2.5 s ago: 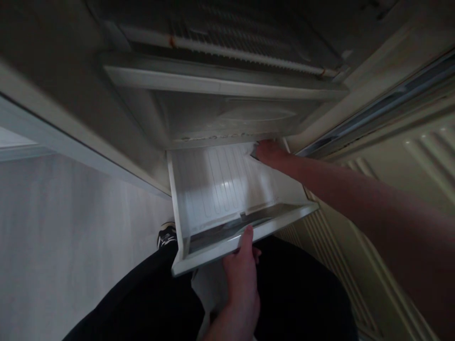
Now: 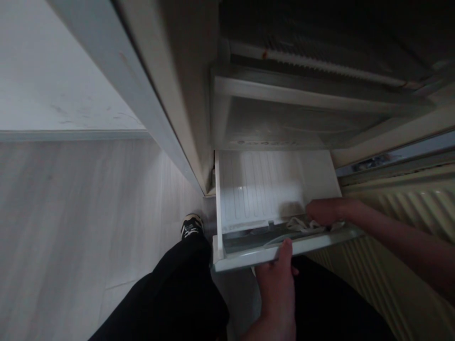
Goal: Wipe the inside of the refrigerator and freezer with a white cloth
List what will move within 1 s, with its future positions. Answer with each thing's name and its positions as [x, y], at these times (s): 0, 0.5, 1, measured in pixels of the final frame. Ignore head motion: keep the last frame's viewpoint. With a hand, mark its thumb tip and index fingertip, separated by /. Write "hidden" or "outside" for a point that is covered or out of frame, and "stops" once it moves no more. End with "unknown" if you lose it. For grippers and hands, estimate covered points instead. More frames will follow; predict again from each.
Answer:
white cloth: [301, 224] [303, 167] [307, 223]
right hand: [314, 222]/[317, 226] [311, 174]/[307, 177] [322, 224]/[318, 227]

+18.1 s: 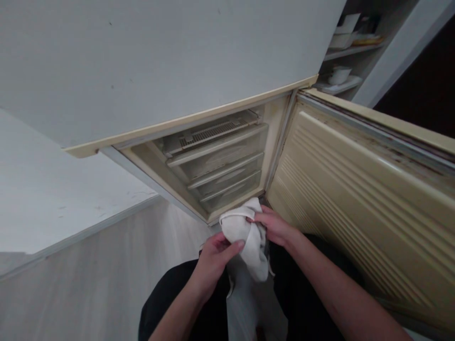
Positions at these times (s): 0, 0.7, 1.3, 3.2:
white cloth: [246, 235] [238, 222] [231, 225] [164, 150]
left hand: [243, 238]/[242, 229] [237, 226]/[230, 228] [225, 226]/[216, 226] [205, 206]/[206, 206]
right hand: [247, 220]/[243, 216] [244, 224]/[242, 219] [240, 225]/[242, 225] [149, 167]/[146, 173]

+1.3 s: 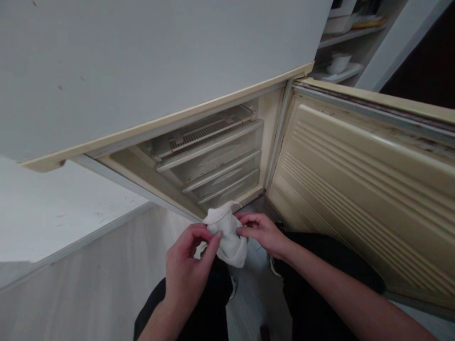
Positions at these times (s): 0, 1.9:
white cloth: [227, 233] [149, 155]
left hand: [219, 235]/[209, 235] [201, 211]/[202, 211]
right hand: [236, 232]/[239, 231] [132, 175]/[130, 182]

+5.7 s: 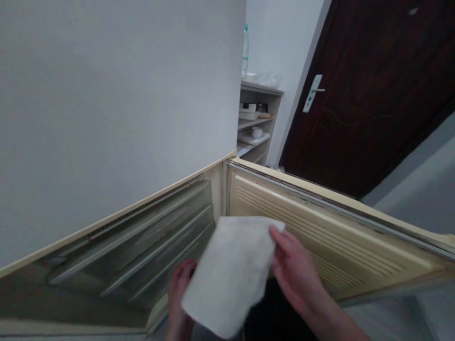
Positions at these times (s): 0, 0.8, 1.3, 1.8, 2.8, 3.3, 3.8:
white cloth: [231, 273] [240, 169] [343, 200] [350, 183] [262, 172] [359, 179] [257, 168]
cream ribbed freezer door: [327, 237] [327, 237] [316, 237] [292, 209] [298, 207] [289, 205] [300, 203]
right hand: [270, 229]/[262, 233] [236, 175]/[228, 174] [337, 206]/[317, 199] [358, 184]/[339, 178] [266, 174]/[262, 172] [369, 179]/[358, 172] [260, 174]/[255, 173]

